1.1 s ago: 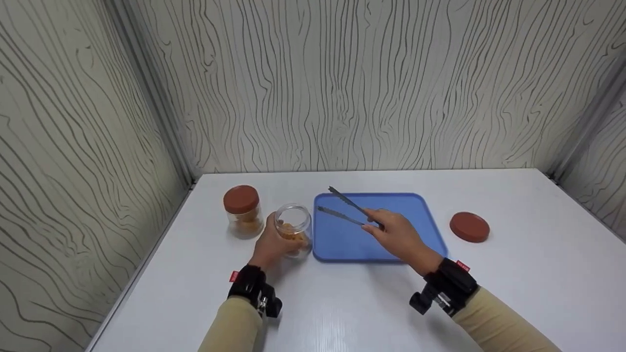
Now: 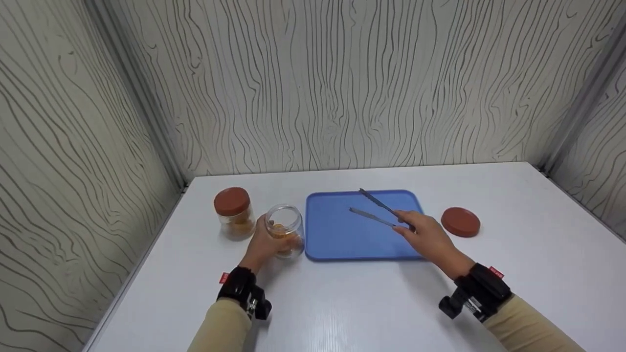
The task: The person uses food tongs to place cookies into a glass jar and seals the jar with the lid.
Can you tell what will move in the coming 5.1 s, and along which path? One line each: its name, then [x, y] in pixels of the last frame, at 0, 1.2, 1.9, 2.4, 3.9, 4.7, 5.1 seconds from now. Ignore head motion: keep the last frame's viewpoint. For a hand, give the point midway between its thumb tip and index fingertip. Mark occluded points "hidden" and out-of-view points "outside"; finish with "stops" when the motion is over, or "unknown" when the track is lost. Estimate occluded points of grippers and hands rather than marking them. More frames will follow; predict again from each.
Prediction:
metal food tongs: [394, 220] [428, 236] [440, 248] stops
red-brown jar lid: [461, 222] [461, 222] [461, 222] [459, 220] [423, 208] [386, 209] [363, 209]
right hand: [401, 229] [432, 246] [444, 260] [456, 232] [422, 217] [388, 220] [366, 221]

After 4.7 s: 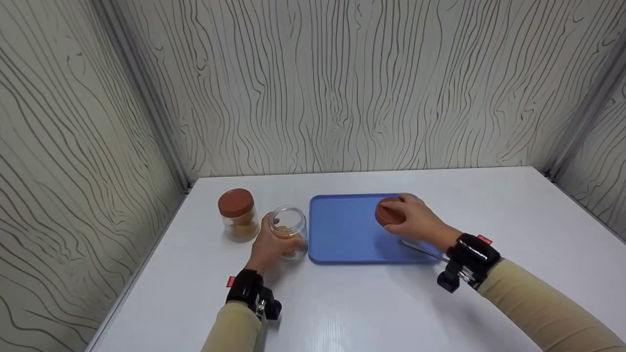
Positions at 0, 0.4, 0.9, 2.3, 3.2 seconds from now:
red-brown jar lid: [390, 212] [367, 211] [336, 214] [283, 215] [282, 217]
right hand: [392, 223] [370, 224] [339, 227] [284, 231] [282, 219]

